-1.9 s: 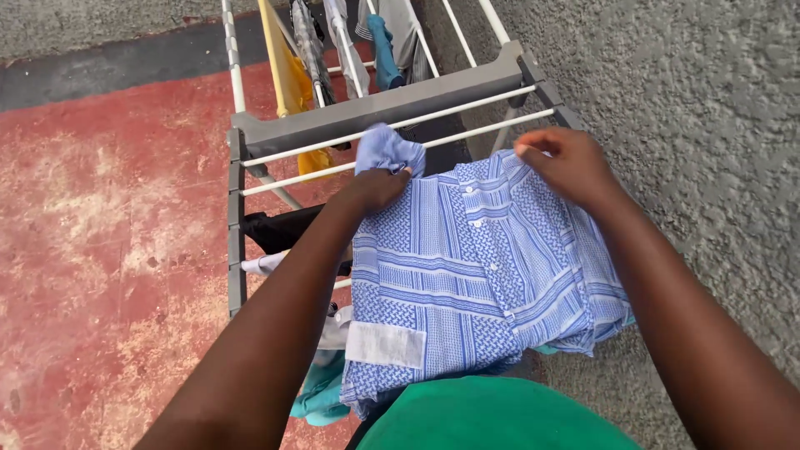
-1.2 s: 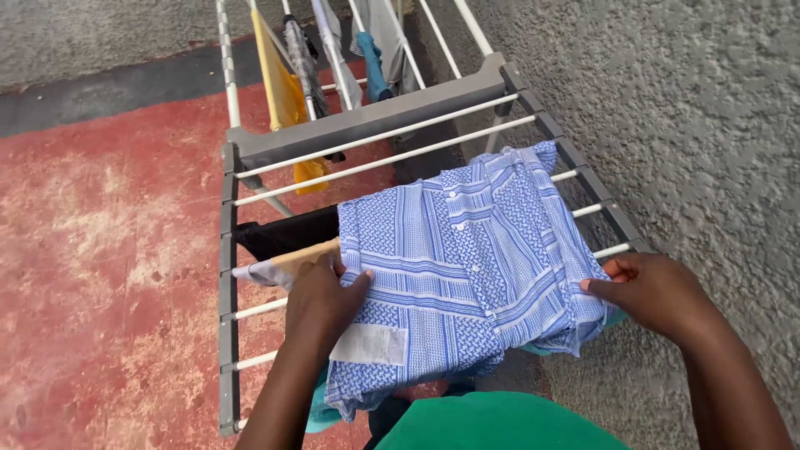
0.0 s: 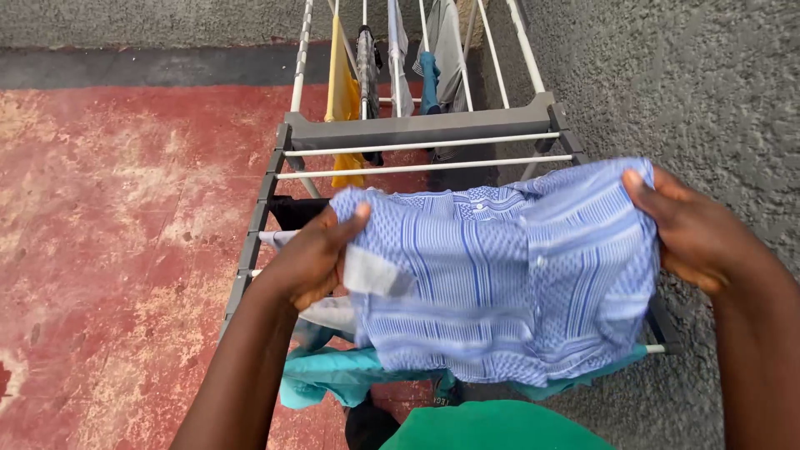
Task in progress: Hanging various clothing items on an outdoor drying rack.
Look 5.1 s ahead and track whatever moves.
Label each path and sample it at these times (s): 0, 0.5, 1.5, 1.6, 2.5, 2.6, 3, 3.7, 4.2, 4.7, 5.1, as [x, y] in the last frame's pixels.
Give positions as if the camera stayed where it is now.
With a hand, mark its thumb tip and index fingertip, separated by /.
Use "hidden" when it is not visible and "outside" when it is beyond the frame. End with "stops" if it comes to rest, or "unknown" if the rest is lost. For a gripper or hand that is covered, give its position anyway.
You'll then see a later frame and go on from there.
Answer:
blue patterned shirt: [500, 278] [482, 188] [445, 178] [441, 185] [454, 175] [445, 170] [450, 180] [435, 173] [451, 185] [446, 182] [439, 183]
left hand: [370, 213]/[378, 216] [383, 176]/[371, 155] [370, 147]/[359, 151] [395, 158]/[371, 154] [369, 167]/[359, 160] [361, 153]/[352, 151] [385, 183]/[363, 174] [361, 157]/[344, 157] [371, 170]/[349, 168] [356, 166]/[316, 158] [343, 169]/[322, 166]
right hand: [627, 178]/[609, 180] [585, 150]/[582, 140] [473, 152]/[495, 139] [466, 159]/[478, 161] [500, 145]/[513, 143] [500, 137]/[513, 139] [490, 156]/[506, 153] [464, 136]/[469, 128] [533, 209]/[533, 194] [548, 143]/[552, 140] [550, 155]/[557, 155]

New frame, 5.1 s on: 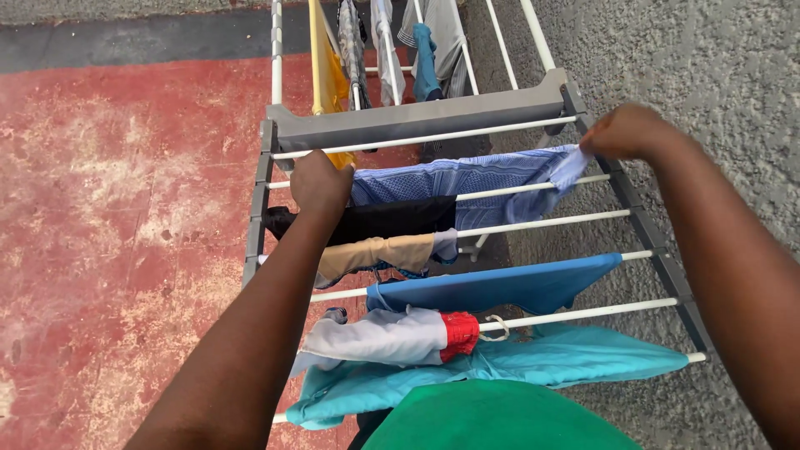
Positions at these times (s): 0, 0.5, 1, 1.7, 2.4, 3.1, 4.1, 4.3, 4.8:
blue patterned shirt: [462, 177] [457, 172] [445, 166] [439, 176] [442, 166] [421, 168] [337, 49] stops
left hand: [353, 169]/[328, 167] [350, 161]/[331, 167] [298, 142]/[302, 140] [306, 157]/[293, 159] [308, 161]/[296, 174] [315, 186]/[302, 169] [93, 318]/[114, 308] [47, 304]/[70, 296] [49, 197]/[73, 196]
right hand: [587, 138]/[592, 137] [555, 164]/[578, 168] [586, 119]/[583, 127] [560, 134]/[570, 130] [576, 125]/[584, 129] [514, 153]/[514, 144] [338, 226]/[357, 207] [346, 224]/[366, 215] [303, 139]/[318, 139]

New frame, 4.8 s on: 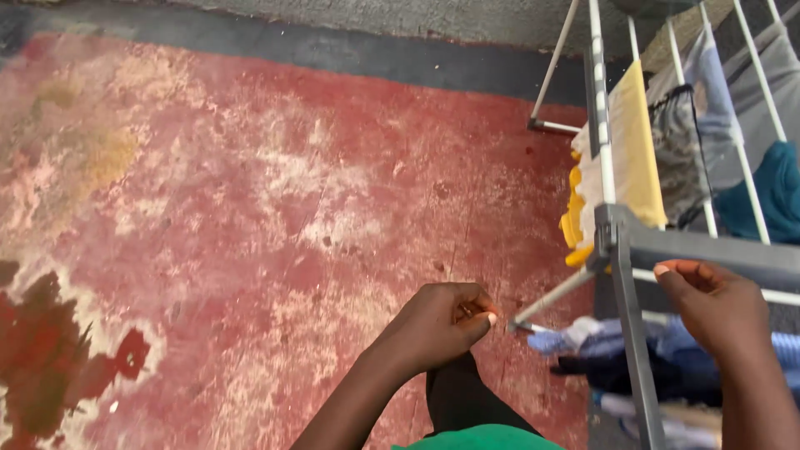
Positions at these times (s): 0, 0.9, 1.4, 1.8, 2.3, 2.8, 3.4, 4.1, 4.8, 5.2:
left hand: [489, 318]/[491, 314] outside outside outside outside outside [556, 13]/[618, 15] [547, 21]/[570, 26] outside outside
right hand: [662, 273]/[667, 272] [590, 4]/[595, 12] [600, 13]/[603, 25] [593, 15]/[597, 28] outside outside outside [550, 14]/[581, 19] outside/[523, 9] [489, 25]/[506, 59]

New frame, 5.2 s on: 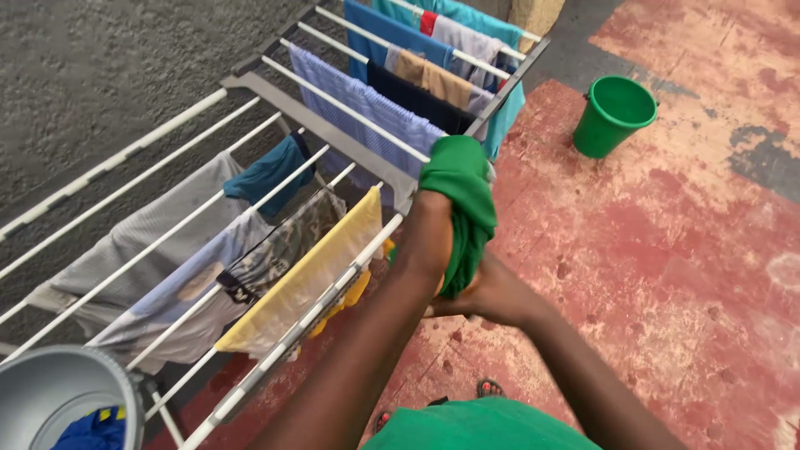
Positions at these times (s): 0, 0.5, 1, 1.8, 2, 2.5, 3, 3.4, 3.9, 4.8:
green T-shirt with white crest: [460, 206] [533, 198] [582, 219] [570, 192] [588, 216] [512, 224] [508, 205] [525, 174] [539, 178] [490, 192]
left hand: [459, 184]/[465, 176] [450, 230]/[454, 235] [591, 233]/[570, 198] [593, 139]/[649, 161] [586, 168]/[634, 196] [541, 229]/[509, 223] [542, 190]/[509, 209] [517, 125]/[571, 164] [550, 127]/[583, 168] [522, 196]/[491, 206]
right hand: [432, 317]/[440, 257] [585, 212]/[584, 155] [598, 201]/[566, 176] [644, 179]/[576, 185] [632, 135]/[533, 119] [487, 194]/[481, 181] [480, 173]/[481, 165] [568, 127]/[521, 153] [567, 108]/[519, 77] [480, 168]/[479, 164]

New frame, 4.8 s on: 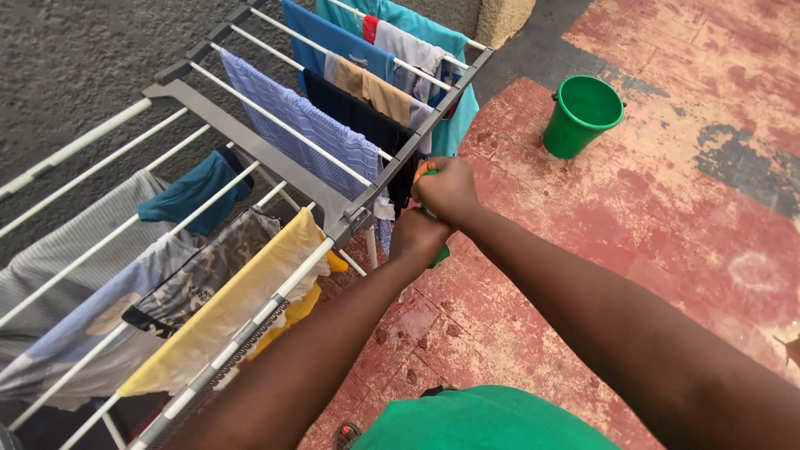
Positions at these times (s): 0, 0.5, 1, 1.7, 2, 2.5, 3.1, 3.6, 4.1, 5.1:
green T-shirt with white crest: [431, 215] [438, 207] [468, 182] [457, 187] [439, 208] [442, 201] [472, 210] [474, 212] [528, 245] [506, 245]
left hand: [463, 221]/[434, 228] [471, 213]/[432, 213] [439, 136]/[508, 186] [484, 194]/[481, 203] [472, 225]/[458, 236] [463, 215]/[425, 190] [471, 237]/[451, 195] [455, 199]/[448, 198] [486, 205]/[485, 211] [508, 204]/[493, 194]
right hand: [420, 189]/[419, 185] [416, 189]/[427, 186] [513, 125]/[429, 149] [440, 131]/[443, 118] [421, 187]/[428, 176] [434, 173]/[442, 169] [466, 174]/[470, 177] [503, 190]/[488, 188] [525, 200]/[521, 193] [525, 190]/[518, 201]

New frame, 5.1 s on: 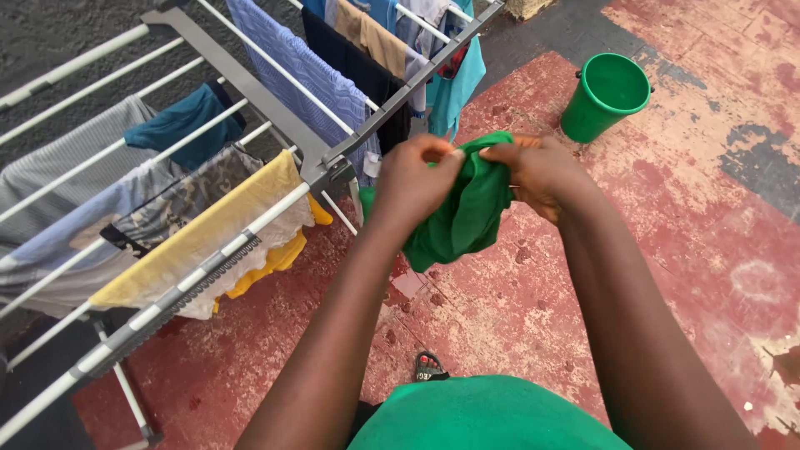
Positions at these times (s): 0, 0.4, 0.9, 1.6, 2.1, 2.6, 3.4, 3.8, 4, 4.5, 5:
green T-shirt with white crest: [462, 206] [451, 201] [417, 193] [420, 220] [435, 204] [417, 197] [431, 243] [412, 232] [391, 258] [394, 216] [390, 233]
left hand: [466, 162]/[457, 152] [436, 193]/[424, 186] [383, 135]/[402, 150] [386, 202]/[412, 205] [372, 145]/[417, 147] [372, 144]/[401, 146] [361, 261]/[356, 255] [341, 231]/[343, 222] [345, 230]/[347, 224] [312, 187]/[325, 178] [322, 159]/[330, 138]
right hand: [487, 151]/[481, 162] [477, 109]/[448, 106] [458, 177]/[462, 159] [438, 169]/[420, 160] [500, 154]/[477, 155] [486, 144]/[454, 139] [466, 237]/[474, 228] [485, 281]/[488, 266] [472, 297]/[487, 270] [491, 242]/[471, 232] [508, 209]/[502, 202]

